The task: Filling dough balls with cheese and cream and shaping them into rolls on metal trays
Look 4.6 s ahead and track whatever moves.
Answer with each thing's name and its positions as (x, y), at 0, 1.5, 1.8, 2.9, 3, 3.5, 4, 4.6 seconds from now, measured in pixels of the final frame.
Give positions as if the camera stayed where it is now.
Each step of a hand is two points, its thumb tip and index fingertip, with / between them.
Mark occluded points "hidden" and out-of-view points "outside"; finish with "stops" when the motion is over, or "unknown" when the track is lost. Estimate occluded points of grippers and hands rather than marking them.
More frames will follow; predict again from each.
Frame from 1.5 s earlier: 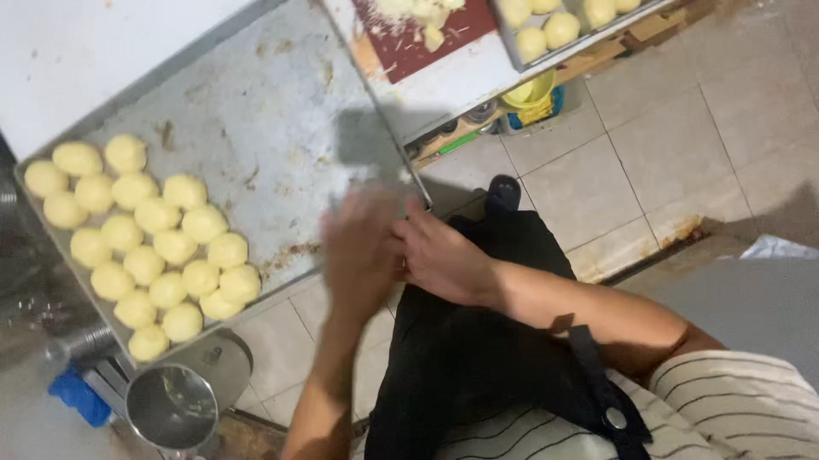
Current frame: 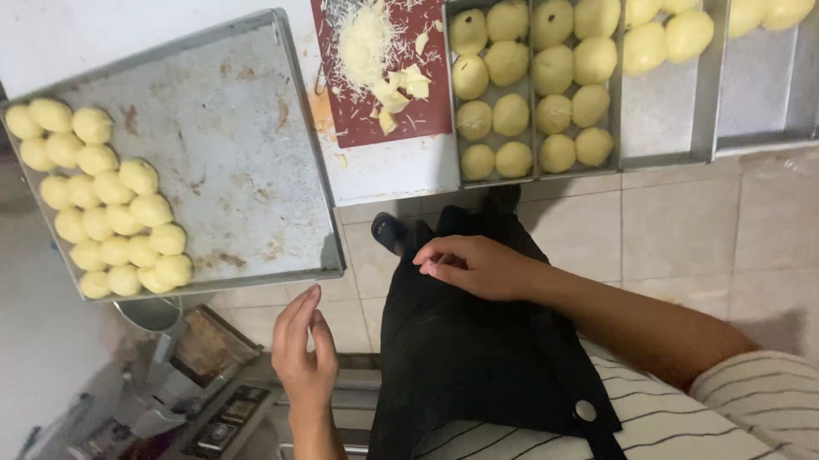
yellow dough ball: (138, 176) (138, 176) (138, 176) (138, 176) (138, 176) (135, 179) (147, 181) (156, 134)
left hand: (316, 317)/(318, 294) (201, 266)/(198, 231) (221, 316)/(261, 286) (6, 334)/(19, 324) outside/(4, 324) (13, 335)/(20, 330) (13, 320)/(16, 319) (34, 312)/(39, 312)
right hand: (432, 268)/(416, 267) (207, 275)/(210, 242) (223, 321)/(217, 269) (162, 225)/(174, 211) (117, 201)/(129, 186) (138, 195)/(130, 169) (156, 201)/(145, 184) (163, 152)/(150, 131)

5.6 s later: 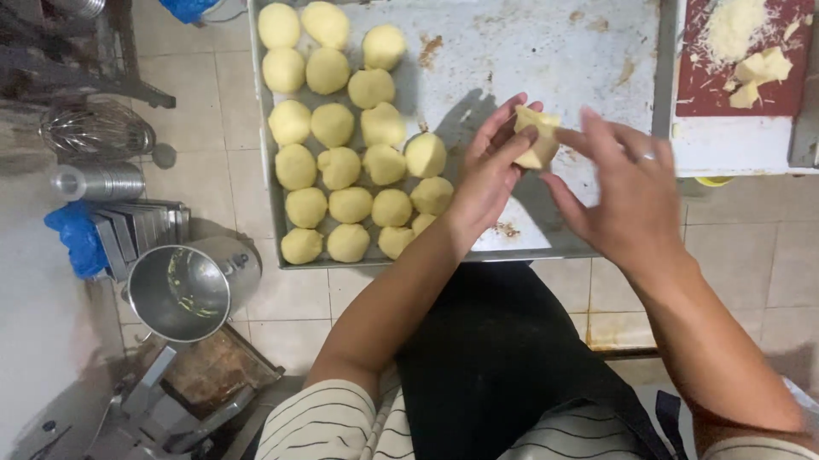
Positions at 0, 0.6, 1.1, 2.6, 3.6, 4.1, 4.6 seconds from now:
yellow dough ball: (536, 137) (659, 193) (591, 185) outside outside outside outside
left hand: (530, 133)/(523, 98) (657, 267)/(642, 143) (593, 186)/(591, 172) (816, 295)/(804, 249) outside outside outside
right hand: (541, 181)/(577, 116) (679, 190)/(686, 156) (640, 209)/(649, 157) outside outside outside outside

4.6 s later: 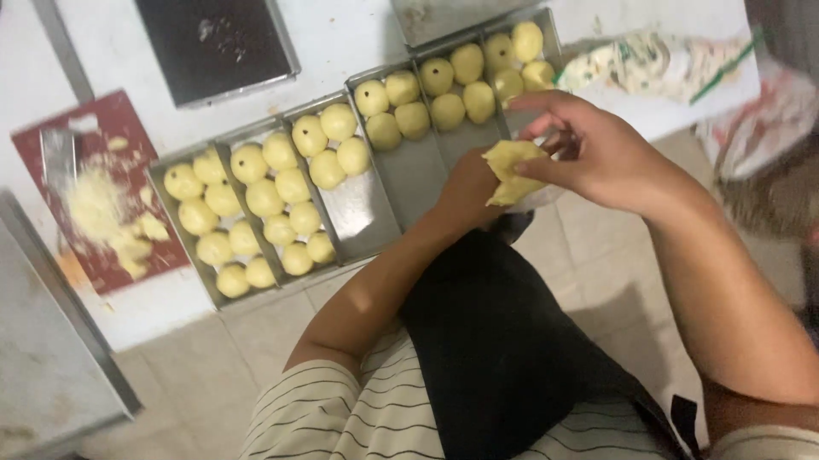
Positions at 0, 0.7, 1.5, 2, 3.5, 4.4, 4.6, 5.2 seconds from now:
yellow dough ball: (514, 171) (550, 195) (459, 262) (452, 300) (410, 310) (415, 298) (425, 299) (444, 283)
left hand: (525, 189)/(537, 161) (579, 191)/(572, 168) (489, 260)/(482, 240) (475, 289)/(485, 269) (438, 285)/(431, 300) (451, 271)/(447, 277) (445, 287)/(440, 299) (474, 261)/(458, 280)
right hand: (521, 167)/(508, 108) (614, 195)/(598, 218) (495, 354)/(477, 373) (505, 305)/(470, 324) (425, 331)/(415, 342) (462, 327)/(418, 350) (477, 314)/(461, 308) (623, 163)/(620, 158)

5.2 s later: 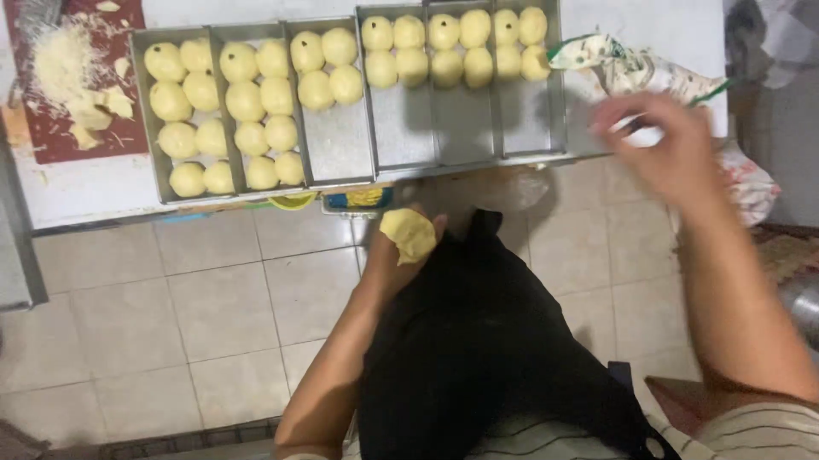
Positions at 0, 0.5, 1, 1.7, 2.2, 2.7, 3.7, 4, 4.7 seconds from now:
yellow dough ball: (408, 234) (474, 192) (514, 178) (561, 149) (563, 110) (570, 101) stops
white and green cream bag: (633, 72) (607, 69) (628, 62) (691, 44) (686, 59) (687, 73) (683, 82) (678, 83) (677, 79)
left hand: (442, 218)/(422, 234) (502, 172)/(485, 200) (543, 151)/(528, 164) (584, 121)/(576, 145) (587, 98)/(579, 95) (595, 94)/(581, 91) (605, 97)/(592, 91) (600, 98)/(588, 87) (598, 99)/(586, 87)
right hand: (600, 133)/(598, 125) (586, 79)/(602, 75) (607, 76)/(617, 41) (661, 53)/outside (661, 42)/(617, 31) (655, 58)/(628, 61) (637, 76)/(627, 74) (633, 75)/(621, 72) (629, 82)/(629, 72)

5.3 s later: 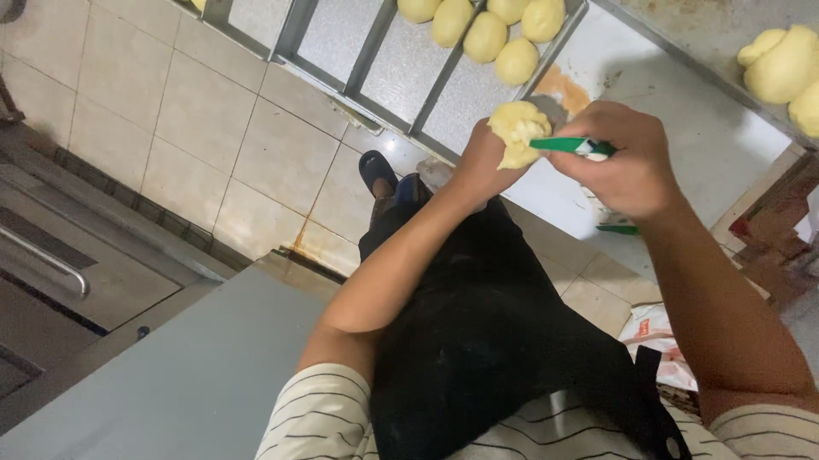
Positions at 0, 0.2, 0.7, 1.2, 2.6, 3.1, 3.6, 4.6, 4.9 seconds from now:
yellow dough ball: (518, 133) (515, 131) (438, 115) (157, 176) outside outside outside outside outside
white and green cream bag: (598, 172) (592, 169) (601, 150) hidden hidden hidden hidden hidden hidden
left hand: (549, 149)/(548, 121) (541, 146)/(543, 120) (475, 111)/(469, 111) (178, 148)/(176, 174) outside outside outside outside outside
right hand: (542, 146)/(549, 141) (542, 141)/(550, 138) (592, 94)/(596, 73) (374, 54)/(366, 28) outside outside outside outside outside

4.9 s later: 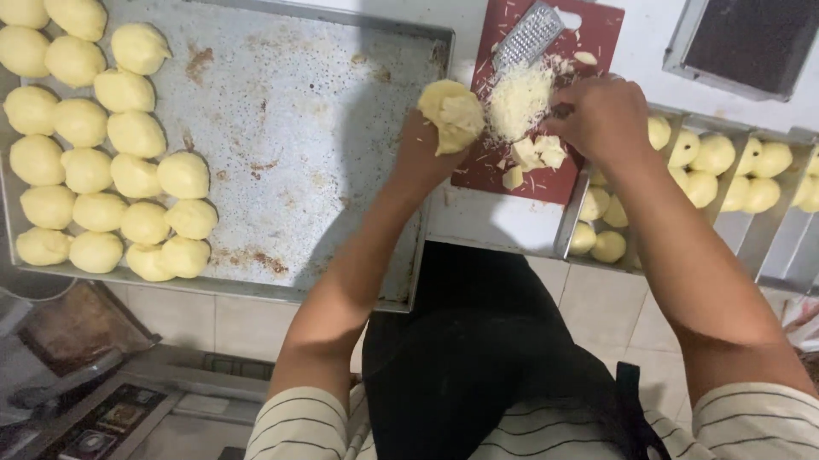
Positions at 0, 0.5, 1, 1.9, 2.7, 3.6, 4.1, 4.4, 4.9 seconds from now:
yellow dough ball: (452, 115) (457, 120) (515, 117) (522, 133) (514, 142) (476, 155) (451, 155) (469, 166) (461, 169)
left hand: (475, 128)/(473, 123) (479, 133)/(477, 115) (524, 143)/(513, 132) (541, 162)/(529, 122) (545, 156)/(546, 144) (457, 108)/(506, 120) (451, 113)/(490, 114) (460, 126)/(504, 133) (453, 128)/(500, 133)
right hand: (542, 124)/(551, 109) (542, 102)/(540, 110) (544, 129)/(545, 123) (532, 164)/(495, 105) (526, 151)/(498, 123) (492, 196)/(454, 137) (458, 164)/(445, 157) (474, 187)/(461, 171) (466, 209)/(435, 158)

